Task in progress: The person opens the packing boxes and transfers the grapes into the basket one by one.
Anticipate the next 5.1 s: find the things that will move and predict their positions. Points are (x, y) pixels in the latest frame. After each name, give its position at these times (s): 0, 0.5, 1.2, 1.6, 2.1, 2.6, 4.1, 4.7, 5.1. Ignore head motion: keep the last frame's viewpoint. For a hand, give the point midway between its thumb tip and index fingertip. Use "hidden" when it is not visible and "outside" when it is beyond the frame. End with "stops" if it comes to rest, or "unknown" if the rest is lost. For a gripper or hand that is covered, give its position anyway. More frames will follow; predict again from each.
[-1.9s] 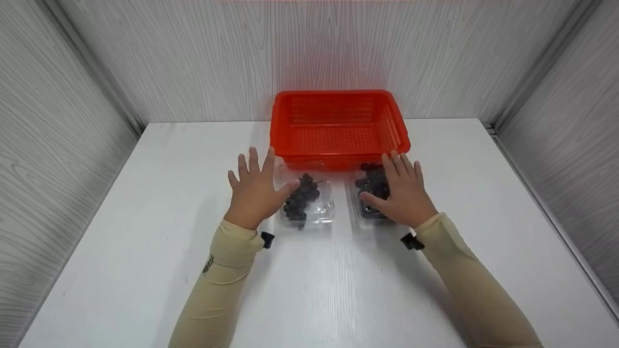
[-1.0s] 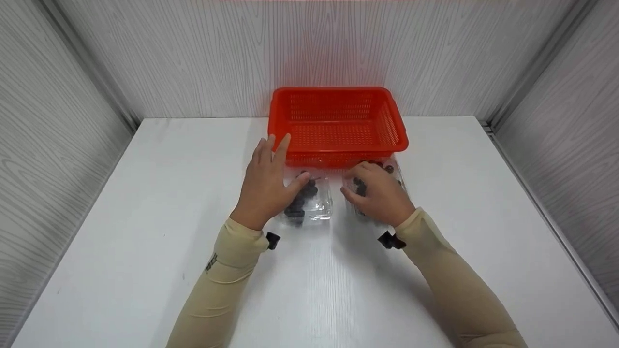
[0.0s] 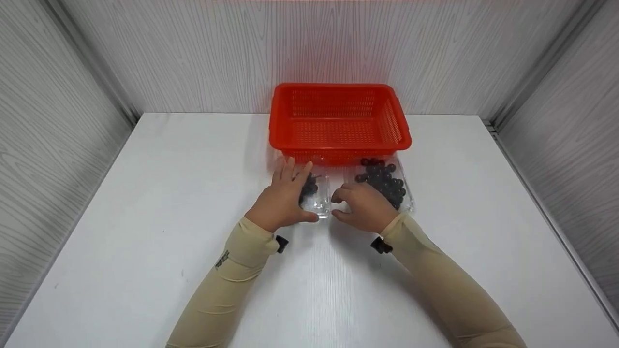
left hand: (312, 185) (314, 198) (311, 198) (307, 201) (306, 202) (307, 203) (318, 198) stops

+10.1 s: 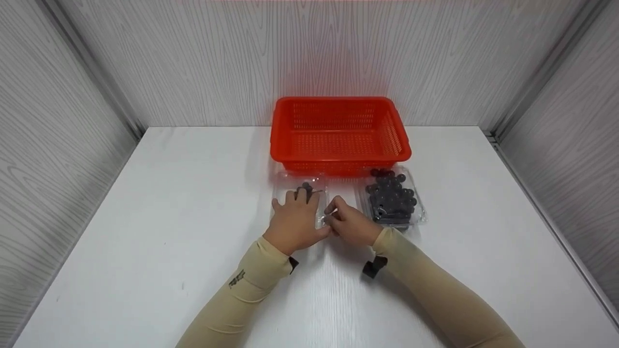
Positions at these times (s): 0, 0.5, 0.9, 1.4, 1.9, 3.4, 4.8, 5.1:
left hand: (320, 206) (321, 210) (318, 209) (318, 196) (308, 192) (317, 204) stops

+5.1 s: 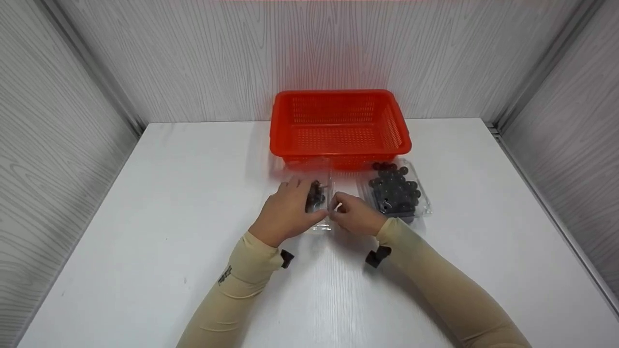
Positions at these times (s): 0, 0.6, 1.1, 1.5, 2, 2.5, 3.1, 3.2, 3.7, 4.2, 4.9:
clear plastic clamshell box: (307, 196) (310, 199) (309, 199) (309, 199) (308, 199) (303, 201) (295, 203) stops
left hand: (316, 193) (322, 206) (323, 200) (319, 194) (314, 198) (290, 186) (236, 187) (236, 188) (267, 184) (295, 202) (293, 201)
right hand: (325, 210) (326, 211) (327, 211) (326, 212) (326, 212) (326, 213) (328, 213) (328, 212) (328, 211) (327, 211) (325, 193)

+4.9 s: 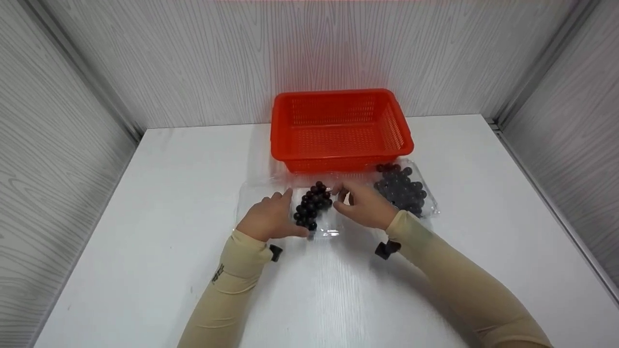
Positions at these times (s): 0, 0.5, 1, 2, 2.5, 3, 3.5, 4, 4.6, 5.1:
bunch of dark grapes: (311, 206) (311, 206) (311, 207) (311, 209) (311, 209) (312, 206) (312, 206) (313, 204) (316, 193) (322, 186)
right hand: (329, 196) (316, 194) (314, 199) (314, 200) (311, 201) (311, 202) (313, 202) (313, 202) (317, 189) (323, 183)

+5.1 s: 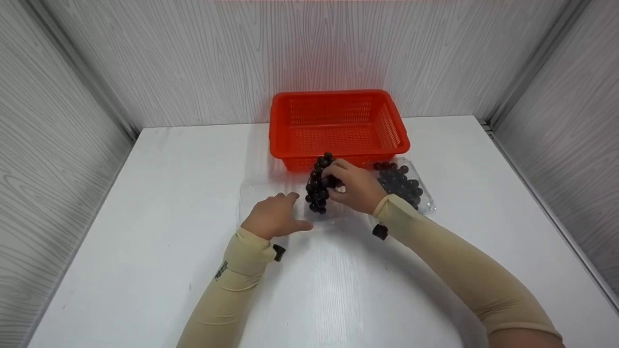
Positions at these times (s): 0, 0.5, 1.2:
bunch of dark grapes: (321, 183) (331, 176) (341, 175)
right hand: (322, 181) (333, 175) (344, 173)

